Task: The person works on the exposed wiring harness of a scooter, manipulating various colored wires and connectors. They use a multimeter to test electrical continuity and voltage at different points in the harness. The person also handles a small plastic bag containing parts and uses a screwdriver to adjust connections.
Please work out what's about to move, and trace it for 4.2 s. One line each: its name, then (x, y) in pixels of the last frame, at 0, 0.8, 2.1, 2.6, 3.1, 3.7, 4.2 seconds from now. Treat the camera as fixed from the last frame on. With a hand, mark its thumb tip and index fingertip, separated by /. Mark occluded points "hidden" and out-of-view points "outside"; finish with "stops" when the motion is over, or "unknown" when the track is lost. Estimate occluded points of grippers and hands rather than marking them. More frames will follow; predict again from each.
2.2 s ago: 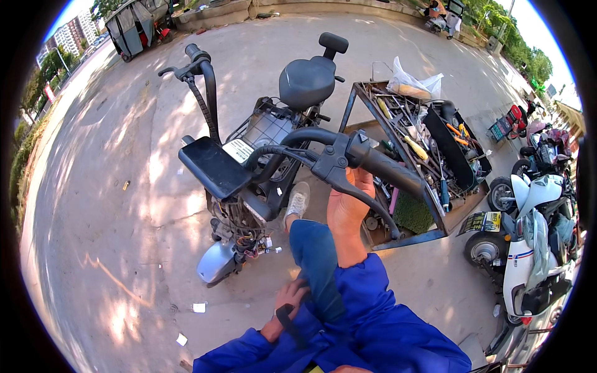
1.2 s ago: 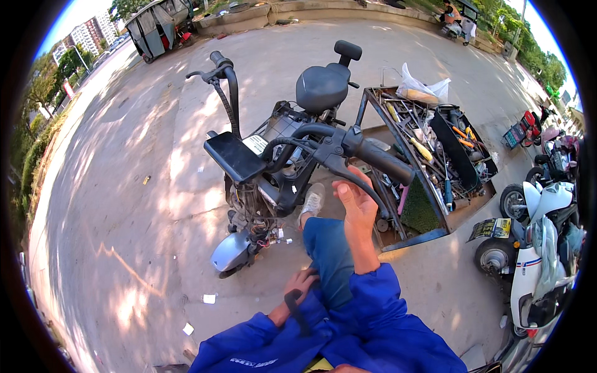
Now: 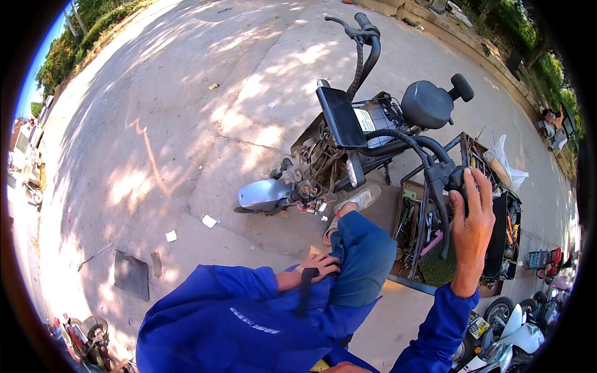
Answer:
left hand: (328, 274)/(337, 270) (326, 273)/(337, 269) (327, 274)/(336, 271) (332, 279)/(340, 271) (321, 167)/(321, 161) (350, 145)/(344, 127) (348, 155)/(346, 116)
right hand: (458, 193)/(468, 170) (457, 194)/(469, 171) (459, 202)/(473, 174) (467, 200)/(480, 177) (477, 197)/(491, 175) (475, 201)/(488, 183) (461, 194)/(475, 177)

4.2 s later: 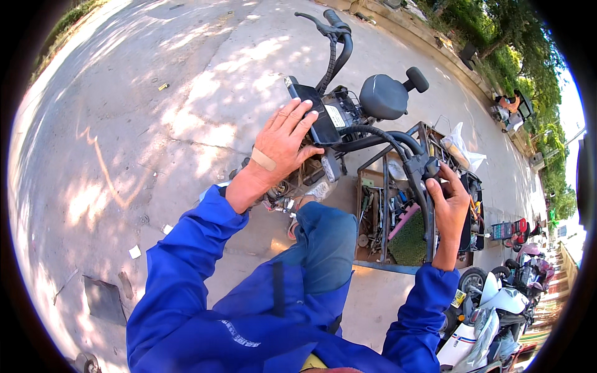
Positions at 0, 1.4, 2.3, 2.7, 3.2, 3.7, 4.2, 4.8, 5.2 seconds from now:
scooter wiring harness with connectors: (297, 182) (297, 182) (301, 155) (295, 162) (288, 166) (296, 161) (297, 159) (294, 166) (290, 159)
left hand: (317, 152)/(316, 114) (305, 141)/(295, 100) (305, 138)/(300, 128) (306, 136)/(304, 130) (295, 135)/(305, 141) (307, 140)/(306, 140) (307, 136)/(307, 128) (298, 146)/(295, 142) (291, 134)/(293, 133)
right hand: (430, 181)/(440, 165) (423, 178)/(435, 162) (450, 179)/(456, 167) stops

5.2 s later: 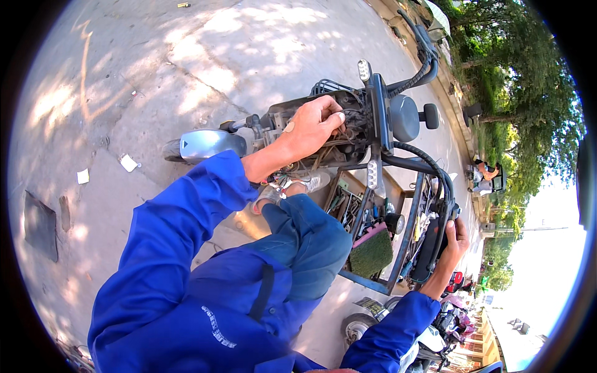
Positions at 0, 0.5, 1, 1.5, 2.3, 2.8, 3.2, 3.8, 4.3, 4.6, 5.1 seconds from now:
scooter wiring harness with connectors: (334, 145) (326, 147) (331, 147) (347, 146) (348, 143) (337, 147) (320, 153) (316, 168) (320, 166) (314, 160) (323, 167)
left hand: (342, 118)/(341, 117) (355, 115)/(354, 113) (353, 118)/(351, 118) (354, 129)/(353, 131) (350, 121)/(351, 119) (350, 121)/(345, 118) (327, 108)/(328, 108) (317, 95)/(317, 99) (327, 107)/(323, 108) (320, 111)/(318, 112) (330, 117)/(332, 111)
right hand: (451, 222)/(454, 214) (452, 224)/(453, 216) (458, 224)/(455, 219) (460, 230)/(456, 225) (460, 232)/(455, 227) (450, 227)/(450, 220) (438, 224)/(446, 208) (439, 219)/(455, 205) (441, 217)/(450, 201) (441, 213)/(449, 197) (442, 210)/(448, 196)

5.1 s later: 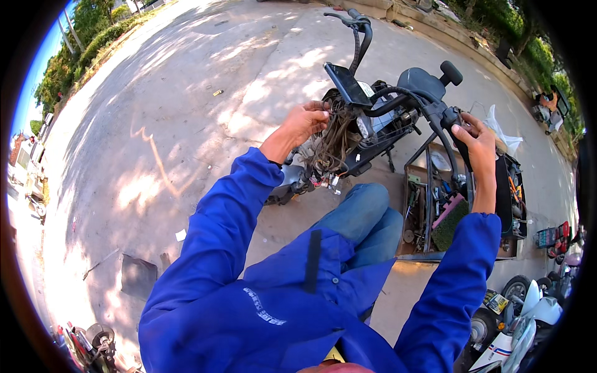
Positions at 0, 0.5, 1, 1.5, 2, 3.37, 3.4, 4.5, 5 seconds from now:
scooter wiring harness with connectors: (331, 145) (330, 144) (330, 147) (328, 148) (330, 144) (327, 167) stops
left hand: (326, 113)/(328, 108) (328, 102)/(328, 100) (330, 108)/(334, 109) (339, 123)/(338, 114) (337, 114)/(335, 112) (312, 185)/(311, 183) (312, 185)/(311, 183) (318, 194)/(315, 184) (319, 194)/(317, 183)
right hand: (456, 129)/(462, 116) (457, 129)/(463, 117) (461, 134)/(468, 119) (462, 133)/(470, 120) (465, 136)/(473, 121) (338, 170)/(338, 172) (338, 170)/(338, 172) (331, 176)/(337, 172) (327, 182)/(340, 173)

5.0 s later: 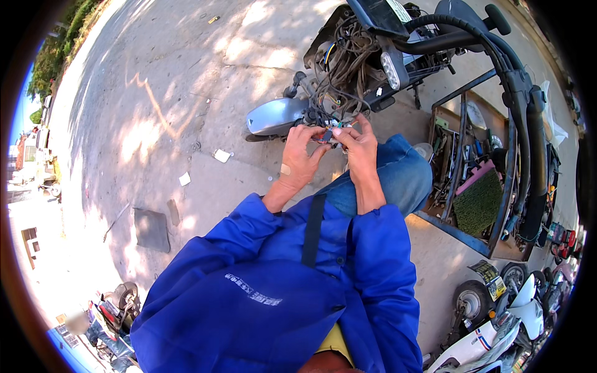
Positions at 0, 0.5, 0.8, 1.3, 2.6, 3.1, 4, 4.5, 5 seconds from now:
left hand: (326, 145)/(322, 132) (316, 147)/(317, 142) (312, 141)/(317, 140) (320, 131)/(320, 128) (321, 129)/(324, 121) (316, 133)/(320, 125) (328, 137)/(327, 128) stops
right hand: (337, 130)/(355, 116) (341, 127)/(357, 117) (343, 127)/(356, 116) (343, 131)/(358, 114) (343, 131)/(356, 115) (342, 133)/(353, 118) (338, 132)/(347, 118) (337, 135)/(343, 119) (334, 135)/(335, 134)

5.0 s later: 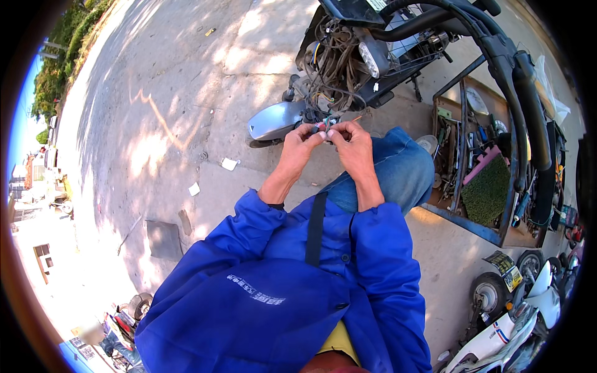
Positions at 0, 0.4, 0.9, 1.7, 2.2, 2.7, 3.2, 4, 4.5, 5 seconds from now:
right hand: (331, 133)/(332, 132) (331, 136)/(331, 136) (332, 135)/(332, 135) (331, 135)/(331, 135) (337, 130)/(333, 133) (335, 130)/(335, 132) (344, 124)/(338, 129) (348, 124)/(346, 122) (343, 131)/(339, 126) (334, 132)/(329, 120)

